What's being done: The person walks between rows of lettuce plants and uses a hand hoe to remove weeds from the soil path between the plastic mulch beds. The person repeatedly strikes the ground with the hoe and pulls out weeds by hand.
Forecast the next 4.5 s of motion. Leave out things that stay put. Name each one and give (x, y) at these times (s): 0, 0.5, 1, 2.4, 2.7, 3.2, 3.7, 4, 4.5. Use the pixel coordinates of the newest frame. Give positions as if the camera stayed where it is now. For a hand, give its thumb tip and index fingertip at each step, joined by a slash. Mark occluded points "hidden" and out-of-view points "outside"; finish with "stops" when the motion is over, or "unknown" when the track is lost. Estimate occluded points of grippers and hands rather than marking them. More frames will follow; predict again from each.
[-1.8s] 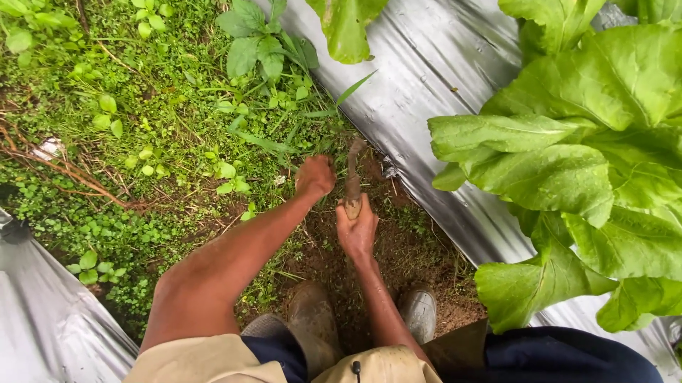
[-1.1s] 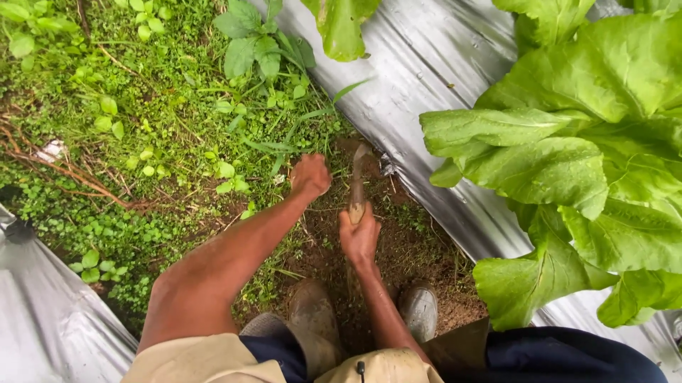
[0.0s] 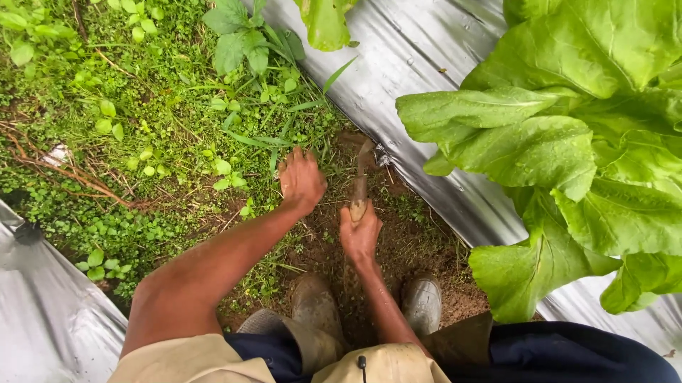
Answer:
hand hoe with wooden handle: (359, 202) (362, 209) (361, 209) (350, 212) (344, 204) (344, 208) (332, 212) (349, 209) (336, 227)
clump of small weeds: hidden hidden hidden hidden hidden (304, 159) (301, 167) (281, 192) (263, 246)
left hand: (309, 174)/(310, 160) (346, 163)/(328, 139) (326, 180)/(325, 174) (308, 194)/(316, 183) (313, 185)/(317, 156) (311, 181)/(309, 174) (306, 187)/(304, 179) (283, 221)/(283, 220) (249, 250)/(250, 248)
right hand: (347, 211)/(349, 210) (348, 218)/(355, 219) (349, 220)/(353, 218) (335, 215)/(335, 219) (329, 205)/(326, 209) (326, 207)/(324, 211) (312, 213)/(311, 219) (330, 206)/(330, 210) (315, 227)/(317, 233)

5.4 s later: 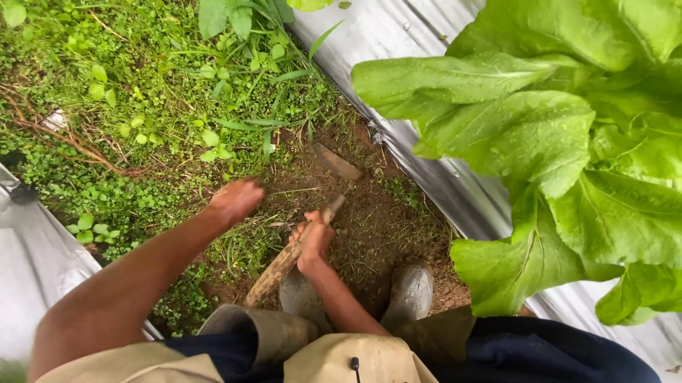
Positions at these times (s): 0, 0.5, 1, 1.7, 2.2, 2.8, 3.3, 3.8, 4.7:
hand hoe with wooden handle: (327, 214) (334, 208) (323, 207) (344, 191) (340, 193) (339, 198) (348, 196) (341, 169) (337, 161)
clump of small weeds: (247, 236) (218, 227) hidden hidden hidden hidden hidden hidden hidden
tuft of weeds with soil: hidden hidden hidden (274, 145) (266, 145) (223, 234) hidden hidden hidden
bunch of long grass weeds: (298, 74) (298, 74) (298, 74) (298, 74) (298, 74) (298, 74) (298, 74) (298, 74) (312, 90)
left hand: (251, 206)/(248, 212) (205, 246)/(215, 240) (265, 213)/(266, 210) (288, 171)/(297, 147) (286, 172)/(283, 161) (221, 247)/(214, 235) (227, 217)/(224, 216) (274, 164)/(278, 164) (327, 124)/(322, 118)
right hand: (304, 214)/(307, 220) (312, 206)/(316, 212) (303, 210)/(304, 216) (324, 192)/(322, 198) (320, 192)/(320, 198) (321, 195)/(321, 201) (334, 196)/(336, 206) (327, 170)/(332, 169) (320, 169)/(329, 168)

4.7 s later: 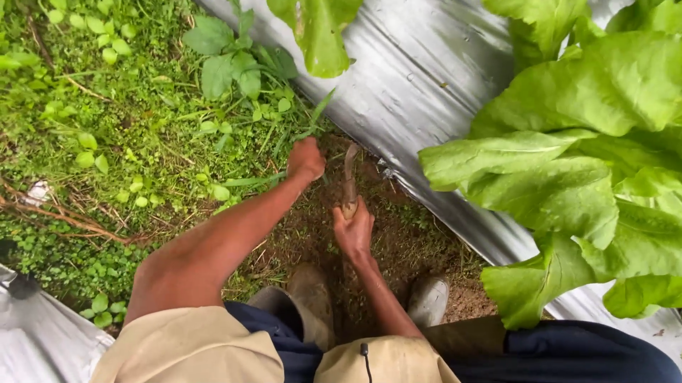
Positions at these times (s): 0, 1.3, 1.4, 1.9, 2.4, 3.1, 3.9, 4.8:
bunch of long grass weeds: (307, 132) (298, 141) (295, 144) (296, 142) (290, 156) (302, 130) (300, 172) (308, 184)
left hand: (324, 162)/(318, 156) (322, 173)/(316, 174) (321, 172)/(317, 175) (316, 176)/(315, 177) (318, 180)/(311, 178) (322, 144)/(321, 133) (325, 166)/(323, 161) (333, 150)/(325, 146)

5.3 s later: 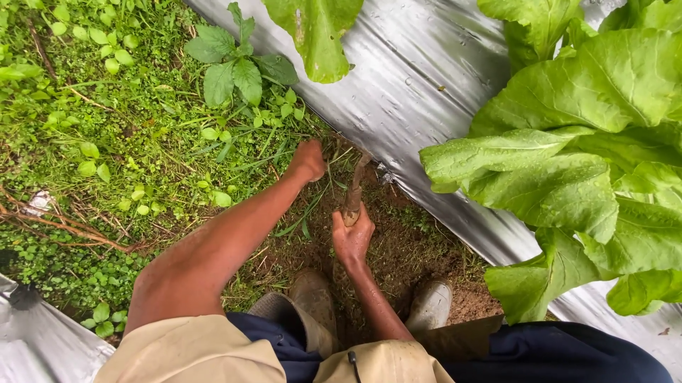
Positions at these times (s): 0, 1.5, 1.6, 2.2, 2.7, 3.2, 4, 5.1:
hand hoe with wooden handle: (352, 210) (349, 207) (349, 207) (351, 206) (345, 207) (345, 200) (338, 198) (344, 200)
bunch of long grass weeds: (313, 188) (317, 190) (319, 189) (319, 187) (315, 197) (311, 199) (298, 215) (296, 212)
left hand: (325, 163)/(319, 155) (323, 175)/(316, 167) (319, 175)/(314, 161) (300, 168)/(301, 146) (301, 171)/(305, 165) (310, 182)/(308, 182) (307, 190)/(307, 189) (298, 182)/(290, 160)
right hand: (339, 217)/(341, 220) (338, 213)/(340, 217) (336, 214)/(340, 220) (337, 213)/(339, 215) (334, 215)/(337, 219) (333, 211)/(335, 213) (322, 207)/(331, 203) (332, 210)/(336, 211)

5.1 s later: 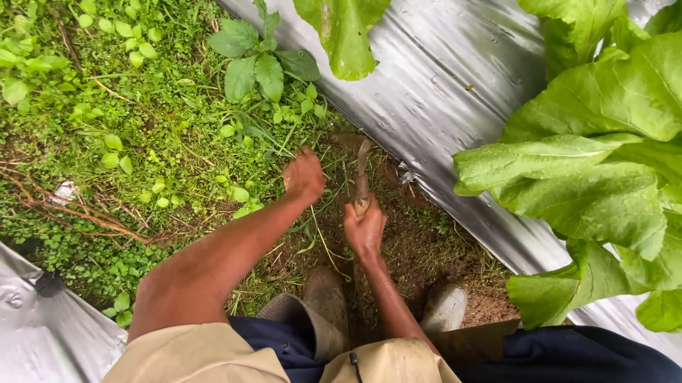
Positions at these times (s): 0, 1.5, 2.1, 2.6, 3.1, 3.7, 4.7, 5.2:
hand hoe with wooden handle: (361, 199) (367, 205) (362, 208) (366, 207) (370, 207) (372, 206) (387, 215) (389, 230)
bunch of long grass weeds: (312, 210) (326, 185) (329, 189) (328, 191) (332, 187) (330, 187) (338, 199) (334, 196)
left hand: (315, 179)/(308, 157) (342, 158)/(341, 150) (343, 169)/(338, 165) (350, 169)/(343, 158) (349, 162)/(350, 154) (344, 160)/(345, 153) (387, 166)/(370, 160) (363, 170)/(363, 159)
right hand: (349, 209)/(353, 210) (355, 214)/(356, 215) (348, 217)/(352, 218) (354, 215)/(356, 218) (353, 214)/(357, 217) (357, 215)/(361, 219) (369, 221)/(372, 224) (372, 237)/(375, 243)

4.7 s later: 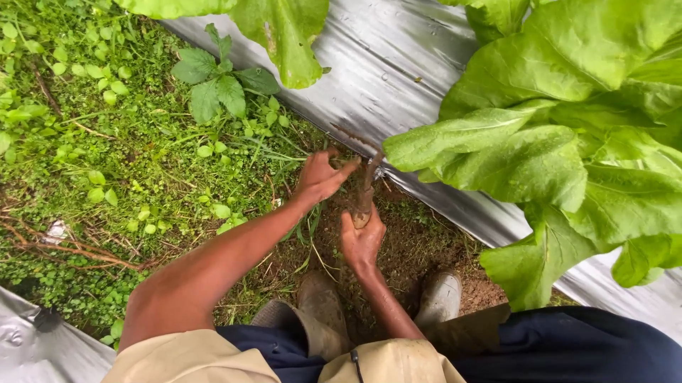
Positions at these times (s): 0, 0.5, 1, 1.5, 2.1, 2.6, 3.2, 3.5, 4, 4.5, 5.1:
hand hoe with wooden handle: (362, 211) (367, 225) (361, 227) (360, 224) (365, 225) (363, 224) (361, 225) (362, 225) (360, 223) (360, 225) (366, 224)
left hand: (356, 164)/(341, 161) (339, 171)/(337, 161) (332, 172)/(330, 161) (330, 172)/(328, 168) (344, 163)/(338, 157) (339, 165)/(337, 160) (336, 168)/(334, 161) (336, 168)/(335, 163) (335, 172)/(334, 166) (331, 181)/(333, 176) (358, 163)/(345, 155)
right hand: (346, 219)/(349, 221) (352, 234)/(355, 239) (345, 235)/(348, 238) (344, 231)/(348, 236) (347, 231)/(351, 236) (347, 232)/(350, 235) (349, 233)/(350, 231) (349, 232)/(351, 230) (347, 234)/(349, 233) (345, 234)/(348, 237) (349, 229)/(353, 233)

